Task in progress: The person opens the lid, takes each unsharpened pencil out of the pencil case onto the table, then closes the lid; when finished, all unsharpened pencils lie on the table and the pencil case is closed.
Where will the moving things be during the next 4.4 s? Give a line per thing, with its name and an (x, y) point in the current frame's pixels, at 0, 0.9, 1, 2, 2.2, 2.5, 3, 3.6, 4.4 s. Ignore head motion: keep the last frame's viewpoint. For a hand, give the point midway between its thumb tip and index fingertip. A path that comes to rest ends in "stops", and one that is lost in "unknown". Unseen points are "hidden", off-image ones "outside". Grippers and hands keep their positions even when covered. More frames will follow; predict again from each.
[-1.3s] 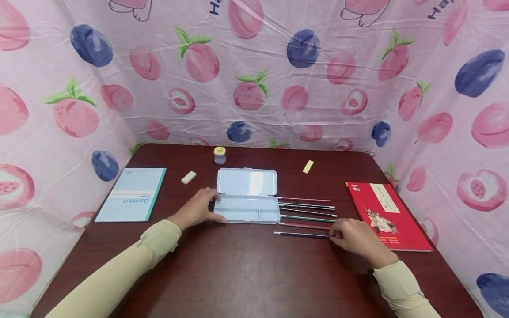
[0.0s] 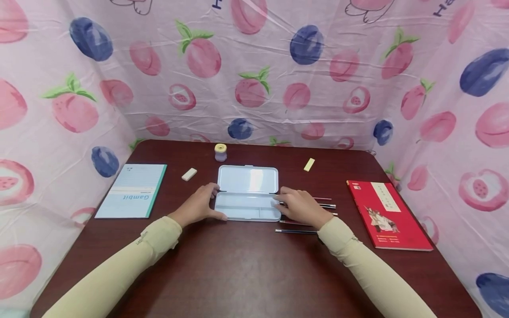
red pencil: hidden (248, 208) (248, 208) (250, 205) (252, 204) (251, 205) (261, 206) (265, 216) (278, 228)
right hand: (279, 205) (277, 209) (277, 209) (277, 208) (278, 208) (279, 207) (288, 209) (296, 220) (311, 232)

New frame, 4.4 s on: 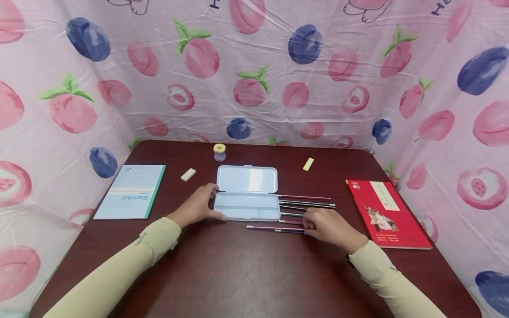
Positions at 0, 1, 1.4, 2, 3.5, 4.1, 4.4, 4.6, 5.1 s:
light blue pencil case: (247, 194) (247, 194) (247, 194) (247, 194) (247, 194) (248, 198) (247, 204) stops
red pencil: (278, 228) (293, 236) (302, 239) (307, 240) stops
right hand: (310, 232) (325, 241) (333, 245) (338, 245) (278, 170) (280, 177) (277, 199) (274, 202) (271, 205)

